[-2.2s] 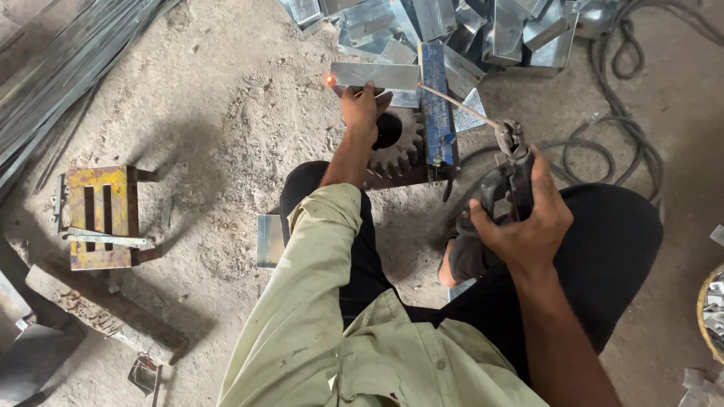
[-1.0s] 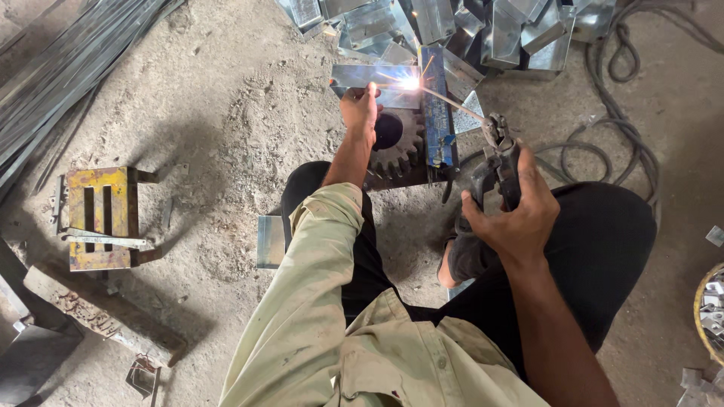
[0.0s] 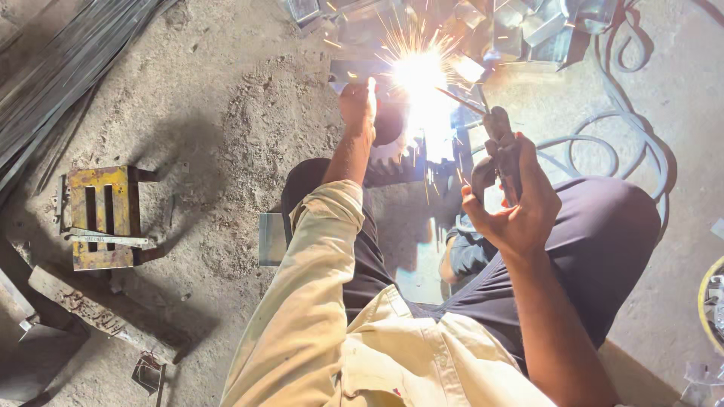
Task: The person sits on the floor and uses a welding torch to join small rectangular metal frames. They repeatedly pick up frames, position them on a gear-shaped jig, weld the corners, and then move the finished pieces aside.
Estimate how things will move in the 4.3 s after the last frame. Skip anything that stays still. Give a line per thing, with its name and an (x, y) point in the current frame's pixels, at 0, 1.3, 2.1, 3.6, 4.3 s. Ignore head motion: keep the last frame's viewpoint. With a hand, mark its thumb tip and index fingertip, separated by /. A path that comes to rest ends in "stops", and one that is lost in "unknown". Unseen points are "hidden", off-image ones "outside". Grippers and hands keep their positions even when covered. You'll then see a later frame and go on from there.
welding electrode holder with rod: (505, 161) (536, 164) (517, 169) (532, 169) (510, 175)
rectangular sheet-metal box frame: (371, 79) (375, 103) (385, 104) (390, 108) (374, 94)
left hand: (373, 79)/(371, 85) (377, 126)/(383, 117) (370, 90)/(372, 72) (389, 120)/(378, 92) (372, 89)/(366, 91)
right hand: (466, 185)/(521, 133) (484, 183)/(553, 139) (476, 190)/(532, 140) (486, 185)/(553, 140) (471, 195)/(524, 144)

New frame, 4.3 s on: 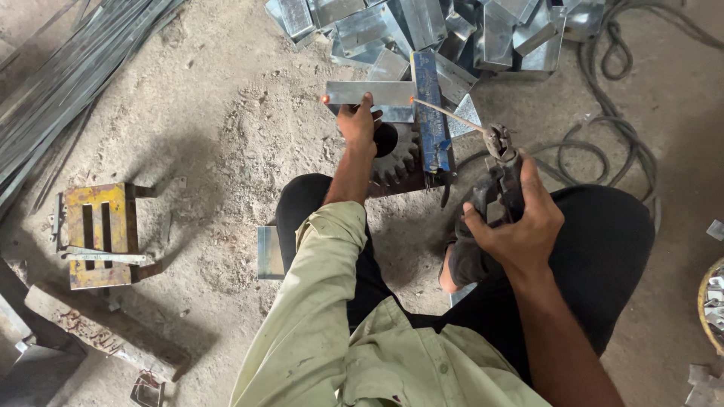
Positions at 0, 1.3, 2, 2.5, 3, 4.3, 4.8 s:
welding electrode holder with rod: (508, 181) (522, 174) (554, 180) (567, 175) (538, 167) (520, 163) (503, 167)
rectangular sheet-metal box frame: (371, 99) (371, 98) outside outside outside outside hidden
rectangular sheet-metal box frame: hidden hidden hidden hidden (308, 259) (343, 95) (375, 100)
left hand: (368, 95)/(363, 97) (337, 99)/(347, 102) outside (275, 246)/(249, 236) (300, 265)/(292, 258) (326, 95)/(323, 98) (367, 89)/(364, 90)
right hand: (469, 201)/(521, 150) (479, 196)/(534, 147) (506, 193)/(577, 154) (511, 190)/(588, 155) (503, 179)/(542, 154) (473, 180)/(531, 142) (464, 185)/(519, 143)

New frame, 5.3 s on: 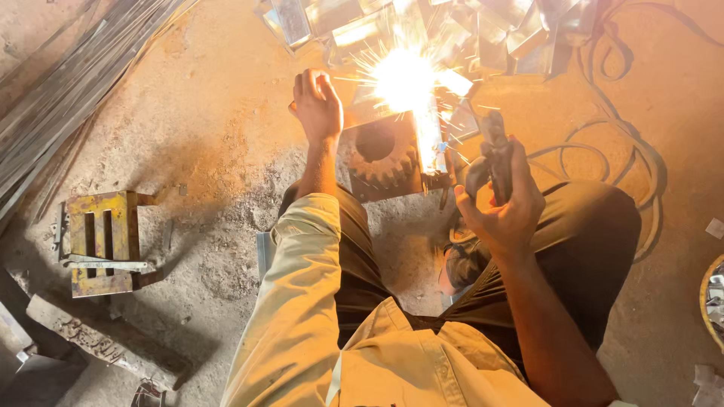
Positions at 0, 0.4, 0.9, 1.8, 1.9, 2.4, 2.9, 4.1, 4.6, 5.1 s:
welding electrode holder with rod: (498, 164) (494, 169) (490, 164) (512, 163) (514, 163) (503, 167) (490, 172) (502, 164) (515, 165) (514, 169)
rectangular sheet-metal box frame: (371, 107) (369, 111) (370, 109) (373, 111) (375, 113) (356, 108) (359, 110) (356, 108) (363, 118) (359, 115)
left hand: (321, 78)/(313, 73) (316, 77)/(314, 76) (318, 77)/(314, 75) (381, 124)/(360, 84) (380, 132)/(365, 99) (353, 103)/(353, 107) (354, 102)/(353, 110) (319, 118)/(326, 123) (353, 111)/(357, 106) (357, 112)/(364, 101)
right hand: (461, 187)/(512, 138) (459, 191)/(509, 143) (456, 187)/(506, 138) (470, 183)/(530, 136) (471, 184)/(530, 138) (465, 192)/(521, 142) (455, 196)/(502, 142) (464, 189)/(513, 146) (472, 189)/(529, 144) (472, 192)/(531, 142)

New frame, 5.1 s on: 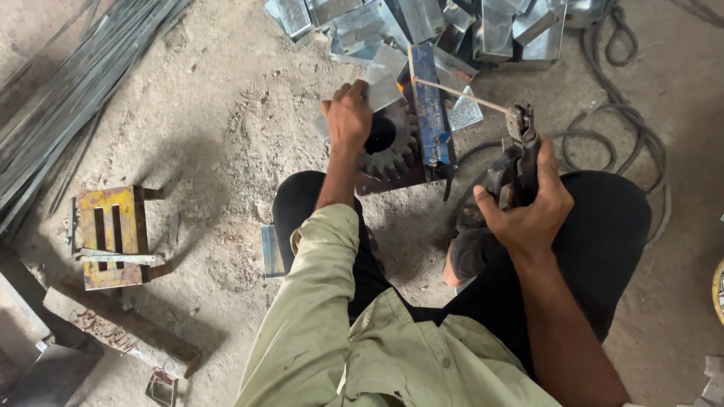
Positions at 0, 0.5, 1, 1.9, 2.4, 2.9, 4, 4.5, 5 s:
welding electrode holder with rod: (524, 161) (500, 158) (501, 157) (520, 156) (517, 163) (497, 162) (498, 157) (554, 150) (559, 167)
left hand: (362, 101)/(370, 89) (351, 90)/(355, 71) (323, 82)/(327, 66) (383, 119)/(366, 87) (361, 93)/(355, 93) (364, 93)/(358, 96) (365, 93)/(356, 94) (355, 95)/(335, 91) unknown
right hand: (479, 184)/(542, 133) (464, 181)/(516, 132) (463, 183)/(510, 130) (474, 178)/(537, 130) (478, 186)/(534, 137) (461, 185)/(511, 134) (465, 186)/(510, 135) (503, 168)/(573, 131) (507, 179)/(583, 145)

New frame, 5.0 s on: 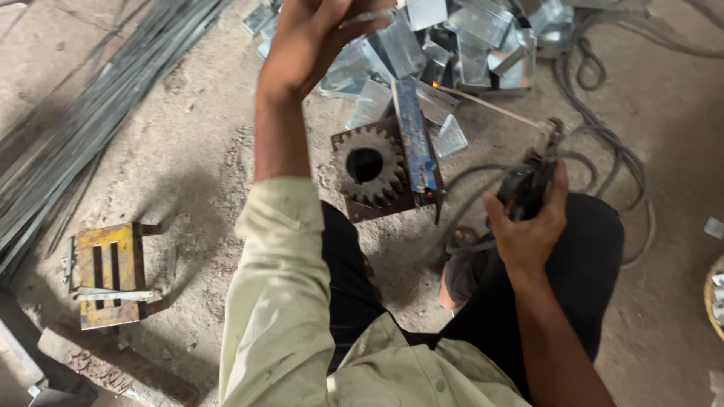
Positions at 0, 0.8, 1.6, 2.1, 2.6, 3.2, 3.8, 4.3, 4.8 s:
welding electrode holder with rod: (534, 181) (501, 194) (523, 183) (531, 183) (496, 188) (502, 182) (501, 187) (501, 183) (514, 181)
rectangular sheet-metal box frame: (269, 277) (275, 281) (256, 163) (377, 116) (371, 134) (363, 128) (367, 134) stops
right hand: (486, 194)/(554, 158) (481, 190)/(505, 175) (489, 208)/(542, 164) (485, 203)/(547, 168) (458, 205)/(506, 158) (463, 205)/(499, 164) (465, 209)/(508, 161) (466, 207)/(504, 163) (473, 203)/(528, 157)

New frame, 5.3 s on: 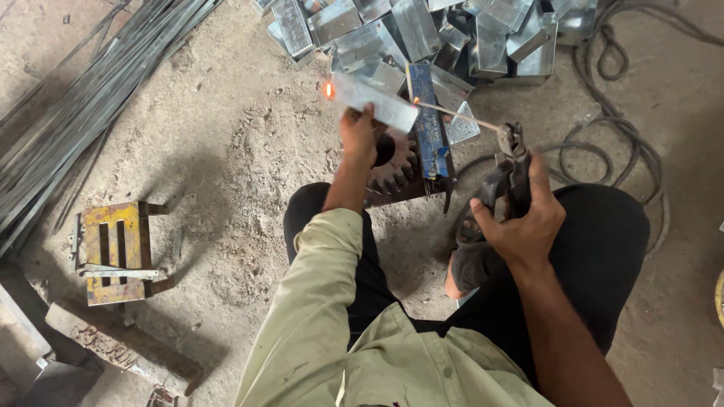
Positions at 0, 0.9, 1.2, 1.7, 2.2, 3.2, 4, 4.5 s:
welding electrode holder with rod: (516, 175) (499, 173) (500, 172) (523, 169) (523, 171) (497, 177) (511, 169) (517, 173)
rectangular sheet-metal box frame: (373, 102) (374, 114) (375, 112) (374, 112) (377, 125) (383, 127) (386, 124) (388, 124)
left hand: (371, 103)/(368, 103) (371, 109)/(369, 113) (350, 109)/(364, 114) (359, 113)/(355, 113) (390, 145)/(390, 137) (374, 119)/(378, 105) (334, 95)/(332, 77) (391, 146)/(374, 119)
right hand: (476, 197)/(531, 152) (467, 197)/(512, 146) (467, 197)/(510, 146) (480, 191)/(539, 146) (481, 192)/(539, 149) (464, 198)/(512, 149) (474, 190)/(514, 151) (475, 191)/(534, 145)

